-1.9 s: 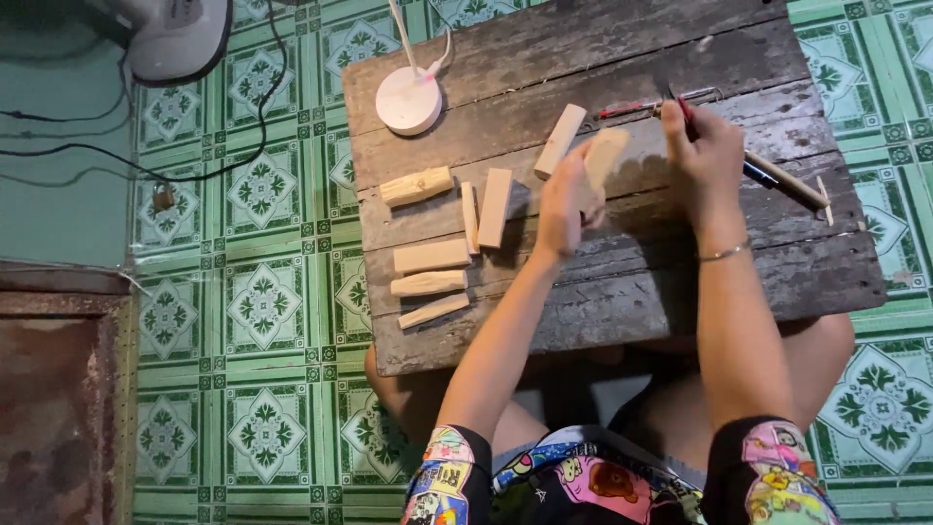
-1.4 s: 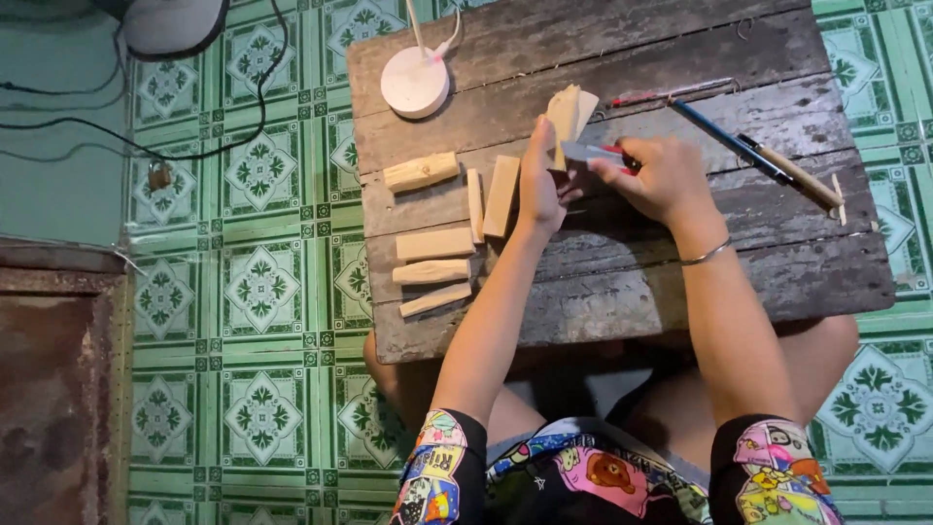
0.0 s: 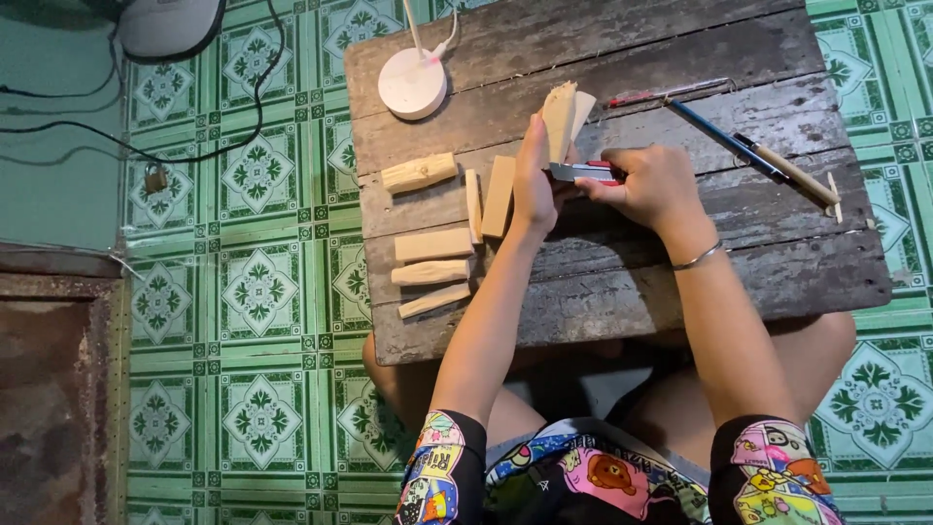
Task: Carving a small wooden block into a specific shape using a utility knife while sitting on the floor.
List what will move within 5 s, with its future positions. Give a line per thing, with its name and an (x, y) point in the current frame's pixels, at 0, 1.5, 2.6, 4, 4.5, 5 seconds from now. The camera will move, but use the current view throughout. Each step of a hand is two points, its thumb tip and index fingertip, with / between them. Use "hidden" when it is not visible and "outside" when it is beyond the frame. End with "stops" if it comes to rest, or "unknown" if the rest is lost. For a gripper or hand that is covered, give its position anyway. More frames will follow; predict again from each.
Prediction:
pale wooden block with rough end: (558, 125) (554, 127) (554, 125) (575, 133) (599, 150) (563, 128)
red utility knife: (599, 174) (594, 176) (591, 177) (615, 153) (663, 113) (607, 162)
left hand: (536, 121)/(560, 104) (531, 117)/(561, 103) (529, 114)/(560, 95) (551, 122)/(578, 110) (574, 137)/(595, 123) (544, 117)/(565, 104)
right hand: (576, 186)/(603, 167) (575, 190)/(613, 193) (573, 190)/(597, 178) (592, 162)/(616, 142) (639, 113)/(651, 127) (591, 171)/(618, 171)

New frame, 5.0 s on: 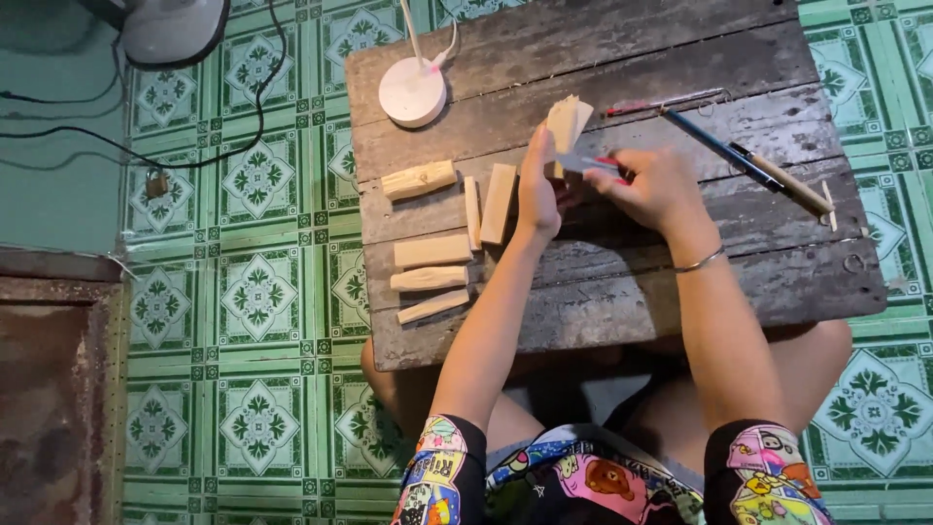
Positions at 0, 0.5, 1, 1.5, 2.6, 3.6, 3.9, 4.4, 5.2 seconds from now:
red utility knife: (605, 169) (594, 175) (597, 180) (597, 175) (615, 152) (619, 134) (615, 140) (594, 176) (595, 167)
left hand: (543, 125)/(564, 112) (538, 124)/(558, 109) (540, 122)/(559, 102) (545, 125)/(567, 114) (555, 134)/(593, 134) (534, 124)/(547, 118) (532, 127)/(550, 136) (533, 114)/(565, 119) (549, 116)/(579, 147)
right hand: (589, 178)/(616, 179) (575, 188)/(606, 180) (578, 194)/(603, 191) (578, 189)/(600, 169) (591, 158)/(615, 151) (599, 142)/(617, 155) (589, 149)/(614, 164) (576, 189)/(619, 190) (576, 181)/(612, 179)

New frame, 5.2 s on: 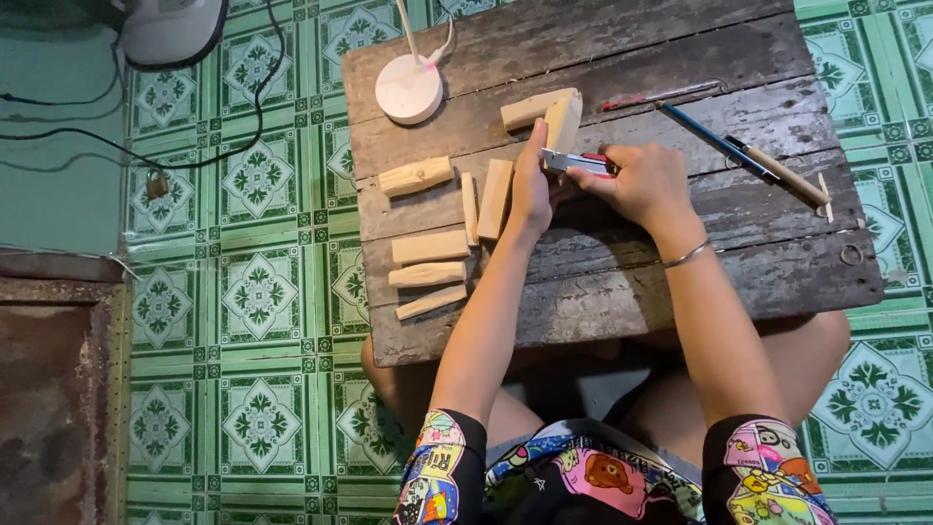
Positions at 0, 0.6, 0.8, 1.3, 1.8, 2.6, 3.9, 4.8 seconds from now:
pale wooden block with rough end: (561, 133) (566, 140) (569, 141) (586, 161) (558, 135) (548, 132) (575, 147) (558, 132)
red utility knife: (590, 163) (602, 152) (607, 145) (636, 110) (606, 153) (586, 169) (647, 119) (592, 169)
left hand: (543, 112)/(574, 143) (542, 124)/(584, 157) (544, 124)/(583, 155) (566, 133)/(600, 168) (541, 127)/(579, 147) (533, 123)/(560, 151) (555, 135)/(593, 158) (536, 112)/(572, 127)
right hand: (572, 177)/(608, 175) (579, 163)/(608, 153) (583, 152)/(613, 149) (613, 109)/(625, 128) (588, 157)/(614, 170) (568, 184)/(612, 183) (621, 110)/(631, 126) (574, 178)/(610, 181)

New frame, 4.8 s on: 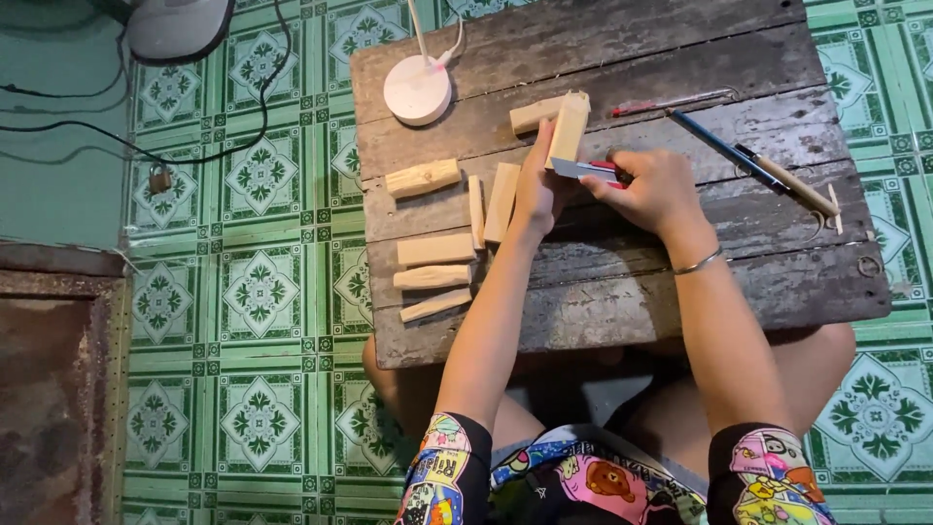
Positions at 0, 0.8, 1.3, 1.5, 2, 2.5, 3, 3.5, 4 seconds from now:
pale wooden block with rough end: (567, 136) (560, 134) (561, 133) (560, 135) (559, 133) (567, 136) (579, 146) (606, 156) (563, 138)
red utility knife: (601, 174) (594, 180) (595, 181) (594, 182) (595, 182) (602, 175) (618, 164) (686, 115) (600, 180)
left hand: (546, 115)/(582, 130) (536, 121)/(570, 140) (537, 117)/(570, 132) (536, 117)/(567, 134) (533, 115)/(565, 145) (544, 121)/(579, 154) (559, 131)/(591, 113) (585, 143)/(612, 132) (546, 122)/(570, 115)
right hand: (583, 182)/(618, 185) (577, 194)/(610, 193) (579, 194)/(610, 189) (577, 197)/(608, 191) (579, 194)/(606, 183) (581, 191)/(609, 174) (597, 177)/(623, 158) (667, 115)/(670, 139) (582, 191)/(627, 194)

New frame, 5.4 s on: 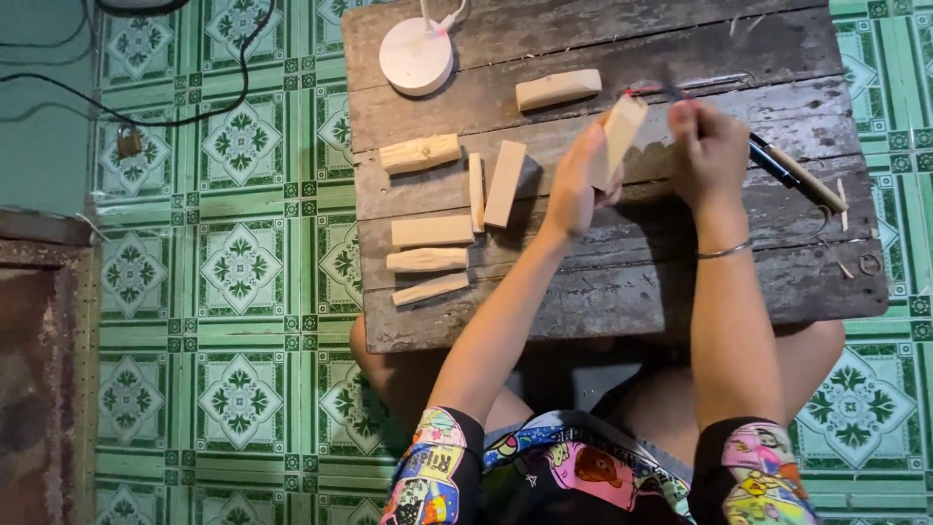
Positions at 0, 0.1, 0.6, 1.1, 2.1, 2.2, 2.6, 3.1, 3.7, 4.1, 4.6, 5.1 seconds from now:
pale wooden block with rough end: (617, 141) (598, 138) (570, 121) (581, 122) (565, 112) (566, 115) (567, 116) (574, 116) (591, 130) (567, 116) (596, 116) (583, 127)
red utility knife: (682, 109) (679, 112) (598, 168) (611, 155) (627, 145) (625, 149) (605, 165) (606, 158) (663, 118) (627, 140) (659, 120) (646, 124)
left hand: (596, 129)/(621, 114) (576, 124)/(605, 105) (555, 107)/(581, 113) (563, 114)/(590, 97) (561, 102)/(568, 101) (546, 95)/(576, 97) (550, 102)/(571, 95) (556, 104)/(579, 99) (571, 106)/(605, 102) (556, 93)/(589, 111) (607, 131)/(579, 108) (609, 126)/(594, 87)
right hand: (672, 105)/(673, 132) (673, 109)/(671, 137) (612, 147)/(628, 183) (633, 134)/(644, 177) (600, 156)/(635, 164) (601, 157)/(634, 163) (586, 175)/(641, 181) (587, 175)/(629, 171) (642, 118)/(651, 136) (605, 145)/(640, 162) (632, 117)/(645, 118) (627, 131)/(646, 128)

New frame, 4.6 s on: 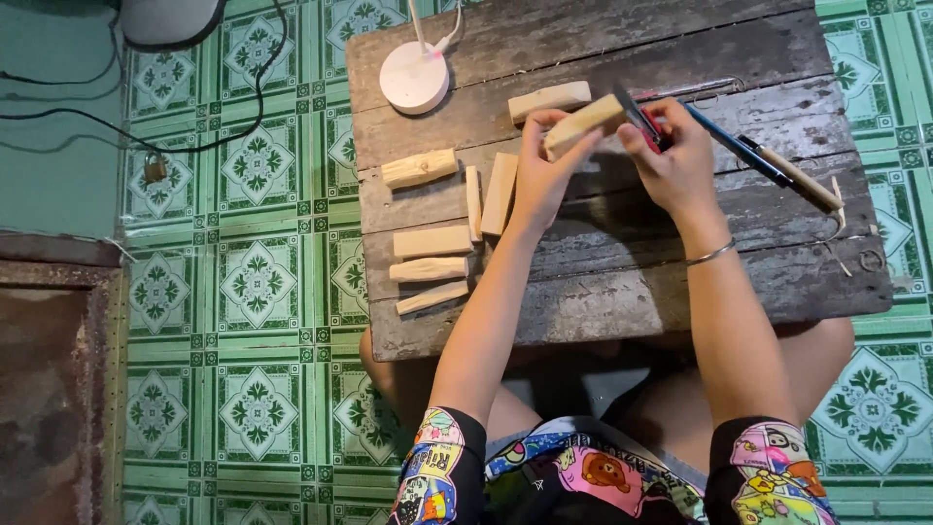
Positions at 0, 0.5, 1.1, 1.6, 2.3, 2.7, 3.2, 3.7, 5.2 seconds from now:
pale wooden block with rough end: (585, 124) (571, 135) (576, 131) (579, 134) (572, 139) (574, 128) (574, 136) (578, 139) (570, 127)
red utility knife: (646, 125) (633, 129) (610, 151) (614, 140) (612, 141) (603, 152) (609, 141) (618, 138) (607, 158)
left hand: (595, 138)/(567, 118) (595, 133)/(580, 97) (555, 109)/(585, 124) (556, 122)/(584, 106) (550, 123)/(575, 104) (554, 113)/(578, 135) (555, 124)/(578, 104) (558, 126)/(574, 100) (557, 125)/(564, 92)
right hand: (619, 123)/(633, 124) (614, 137)/(634, 134) (585, 163)/(634, 168) (587, 150)/(632, 160) (587, 146)/(625, 157) (580, 164)/(627, 167) (584, 147)/(625, 157) (595, 146)/(630, 158) (587, 162)/(623, 174)

